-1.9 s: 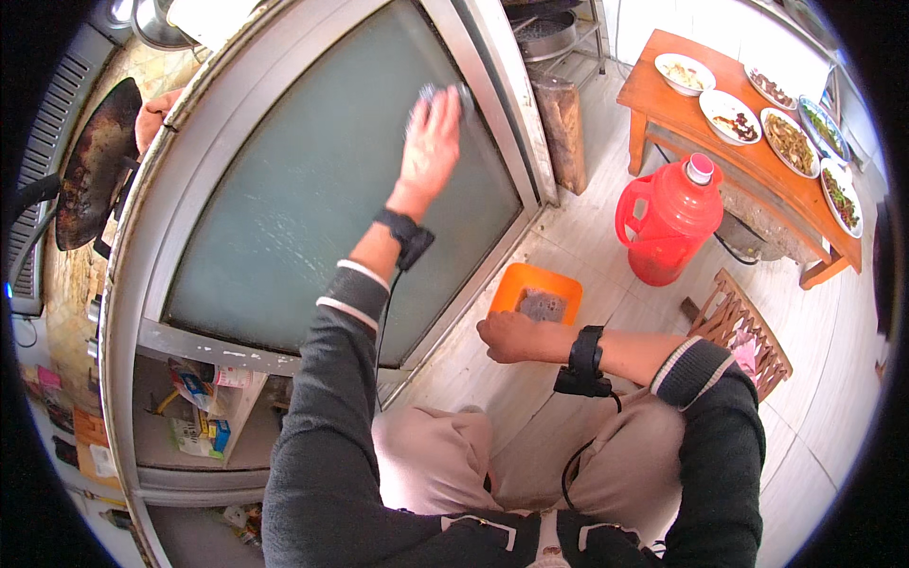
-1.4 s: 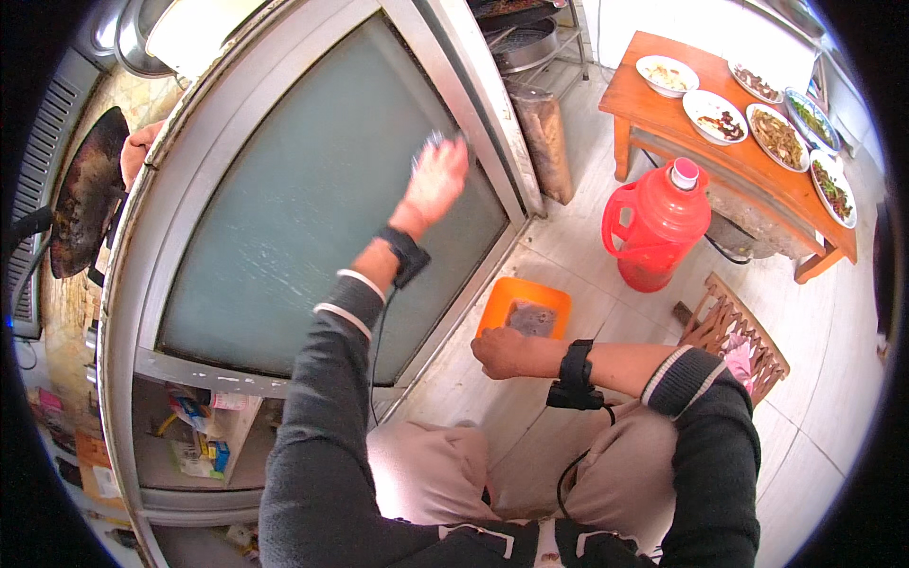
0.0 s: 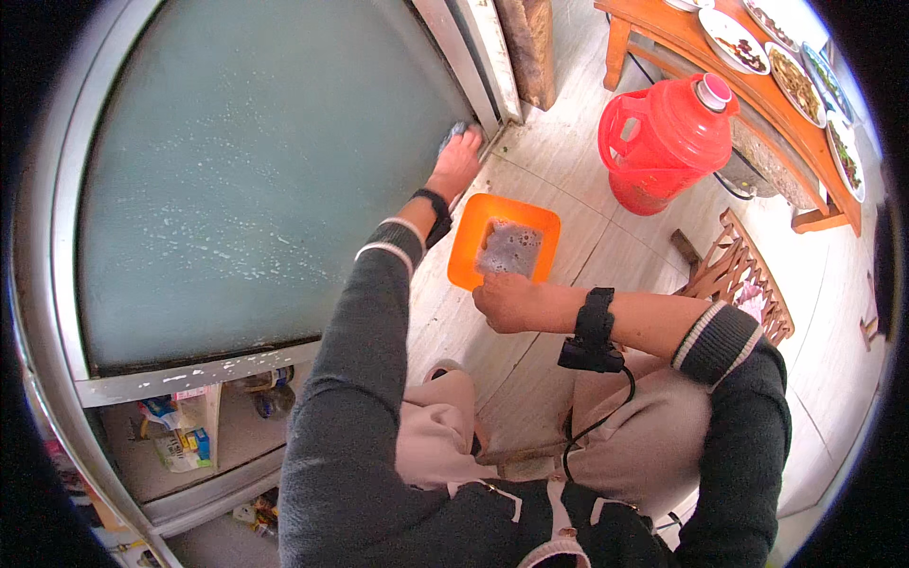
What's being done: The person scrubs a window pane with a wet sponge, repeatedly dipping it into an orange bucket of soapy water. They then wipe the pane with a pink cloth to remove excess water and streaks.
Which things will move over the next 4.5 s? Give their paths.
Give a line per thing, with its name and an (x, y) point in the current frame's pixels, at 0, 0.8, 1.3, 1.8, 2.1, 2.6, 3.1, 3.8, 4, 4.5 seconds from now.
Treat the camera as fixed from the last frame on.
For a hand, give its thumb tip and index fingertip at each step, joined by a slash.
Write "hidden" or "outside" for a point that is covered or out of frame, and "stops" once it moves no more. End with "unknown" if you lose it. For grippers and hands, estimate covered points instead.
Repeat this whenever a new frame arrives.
steel wool scrubber: (457, 135) (468, 144) (464, 148) (459, 147) (412, 56) (273, 83) (182, 230) (146, 309) (212, 322) (152, 367)
left hand: (468, 159)/(466, 146) (485, 162)/(483, 154) (483, 163)/(481, 156) (477, 160)/(476, 150) (427, 72)/(426, 50) (292, 118)/(284, 93) (208, 259)/(190, 234) (169, 319)/(150, 306) (236, 339)/(220, 319) (175, 377)/(151, 364)
right hand: (498, 313)/(494, 309) (503, 308)/(502, 302) (500, 302)/(495, 299) (496, 304)/(497, 297) (485, 301)/(484, 296) (478, 307)/(477, 300) (460, 325)/(459, 304) (449, 346)/(445, 317) (462, 339)/(465, 317) (451, 334)/(448, 311)

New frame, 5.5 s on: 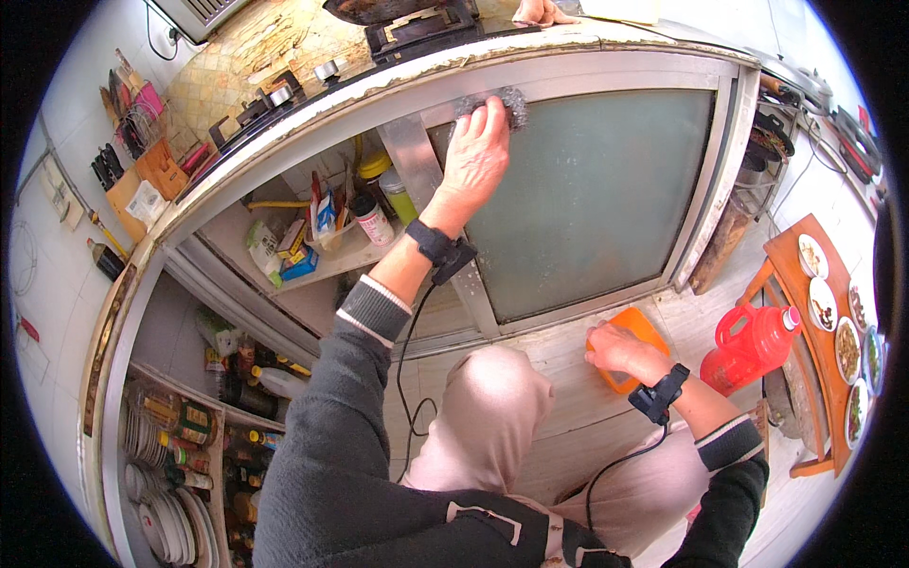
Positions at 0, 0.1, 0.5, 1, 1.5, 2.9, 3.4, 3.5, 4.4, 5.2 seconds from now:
steel wool scrubber: (493, 108) (458, 111) (482, 105) (582, 120) (399, 139) (448, 193) (468, 255) (457, 209) (480, 292) (505, 315)
left hand: (493, 139)/(495, 115) (461, 144)/(459, 118) (485, 136)/(485, 110) (577, 146)/(582, 130) (409, 167)/(408, 140) (452, 212)/(443, 181) (472, 273)/(473, 262) (462, 234)/(461, 222) (486, 309)/(494, 296) (506, 334)/(510, 331)
right hand: (590, 355)/(597, 342) (588, 354)/(596, 341) (593, 349)/(593, 346) (589, 357)/(596, 345) (585, 357)/(590, 345) (611, 353)/(614, 338) (613, 353)/(613, 334) (615, 353)/(616, 335) (603, 361)/(608, 348) (615, 373)/(619, 359)

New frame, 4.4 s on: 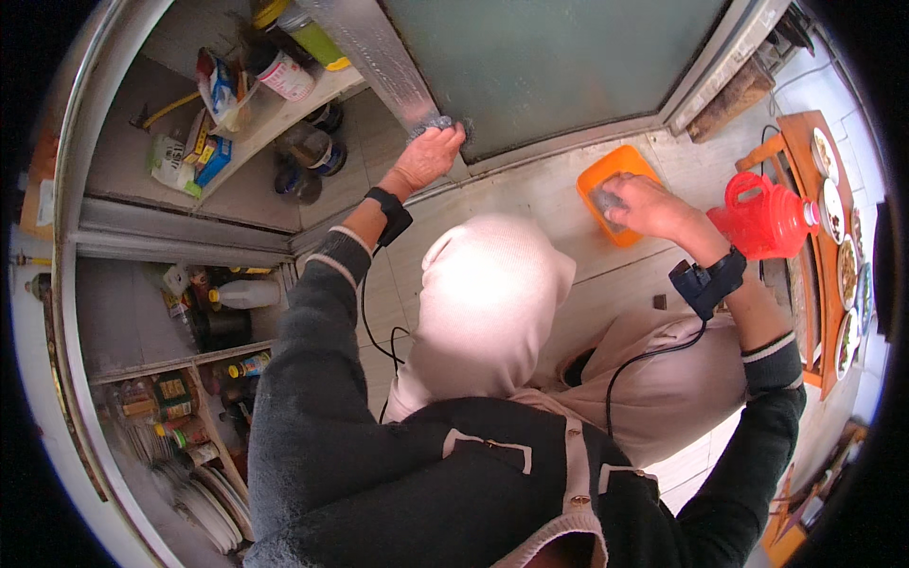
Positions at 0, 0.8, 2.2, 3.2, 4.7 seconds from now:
steel wool scrubber: (440, 129) (474, 153) (472, 171) (594, 121) (613, 109)
left hand: (451, 150)/(460, 132) (478, 176)/(482, 171) (475, 185)/(481, 185) (590, 144)/(596, 141) (607, 128)/(609, 123)
right hand: (610, 214)/(613, 196) (624, 230)/(625, 211) (609, 243)/(613, 236) (597, 247)/(598, 244) (595, 248)/(593, 245)

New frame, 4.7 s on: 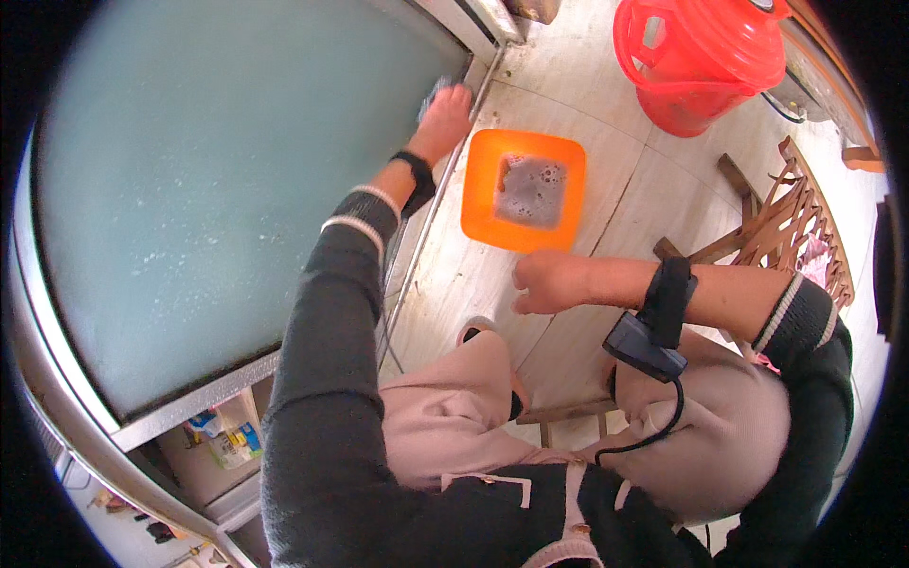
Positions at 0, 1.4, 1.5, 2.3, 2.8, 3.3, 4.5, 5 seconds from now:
steel wool scrubber: (440, 95) (437, 170) (435, 174) (442, 171) (443, 187) (484, 120) (449, 209) (476, 132)
orange square plastic basin: (523, 190) (517, 216) (516, 216) (524, 220) (542, 216) (561, 212) (578, 196) (581, 196)
left hand: (455, 118)/(453, 110) (456, 183)/(453, 182) (451, 190)/(449, 189) (457, 193)/(459, 186) (448, 208)/(451, 198) (488, 134)/(487, 132) (460, 224)/(453, 217) (487, 151)/(484, 146)
right hand: (519, 310)/(526, 289) (533, 239)/(541, 226) (541, 225)/(549, 212) (572, 211)/(579, 200) (599, 216)/(603, 206) (627, 211)/(623, 203) (640, 198)/(637, 194) (644, 204)/(635, 191)

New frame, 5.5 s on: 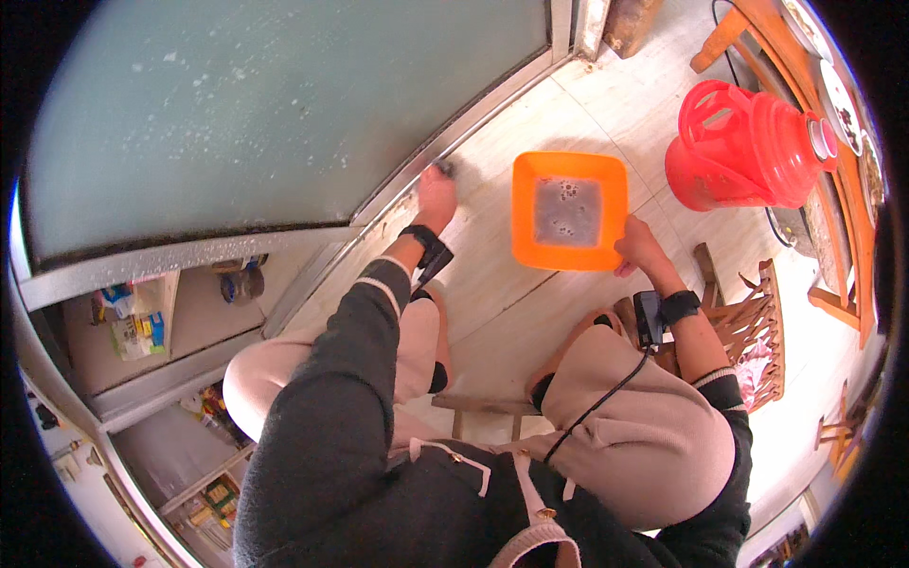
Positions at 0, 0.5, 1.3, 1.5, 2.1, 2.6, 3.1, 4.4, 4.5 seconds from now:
steel wool scrubber: (440, 172) (562, 72) (579, 61) (575, 67) (575, 59) (559, 72) (451, 156) (448, 247) (448, 247)
orange square plastic basin: (570, 212) (579, 210) (588, 213) (588, 210) (585, 210) (586, 210) (585, 198) (559, 192) (559, 192)
left hand: (445, 181)/(442, 176) (554, 91)/(553, 87) (576, 78)/(574, 78) (570, 81)/(567, 81) (575, 77)/(574, 76) (555, 92)/(550, 90) (452, 177)/(446, 171) (376, 259)/(393, 241) (356, 268)/(382, 236)
right hand: (620, 244)/(614, 230) (630, 247)/(625, 232) (643, 249)/(640, 234) (642, 246)/(640, 234) (642, 243)/(640, 233) (640, 242)/(640, 233) (630, 239)/(626, 226) (581, 185)/(581, 173) (547, 181)/(547, 164)

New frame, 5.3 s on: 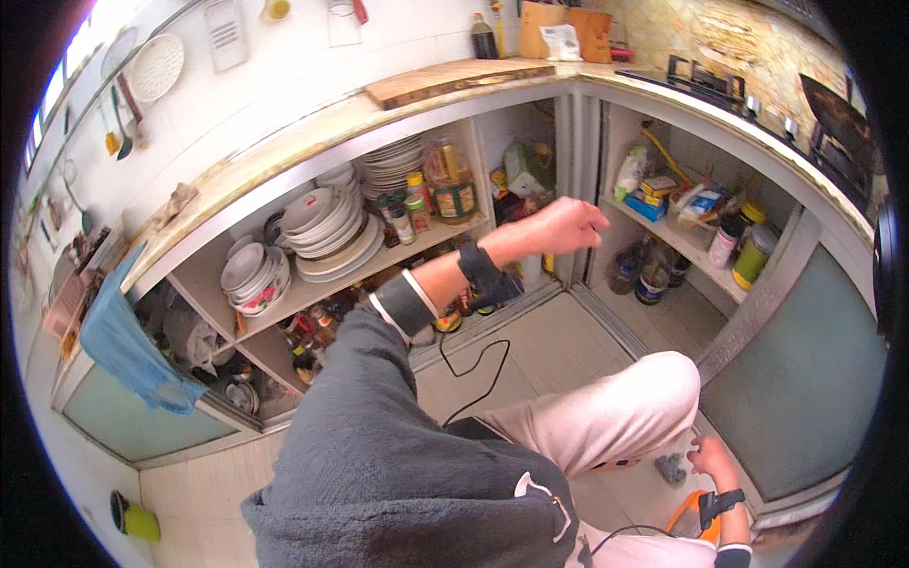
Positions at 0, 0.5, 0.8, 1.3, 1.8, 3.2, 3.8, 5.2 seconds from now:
pink cloth: outside outside outside outside outside hidden (780, 260) (773, 280)
left hand: (597, 243)/(607, 228) (603, 329)/(610, 316) (651, 356)/(661, 345) unknown
right hand: (690, 458)/(694, 448) (699, 482)/(703, 475) (700, 514)/(704, 511) (710, 509)/(713, 509) (706, 493)/(708, 498) unknown

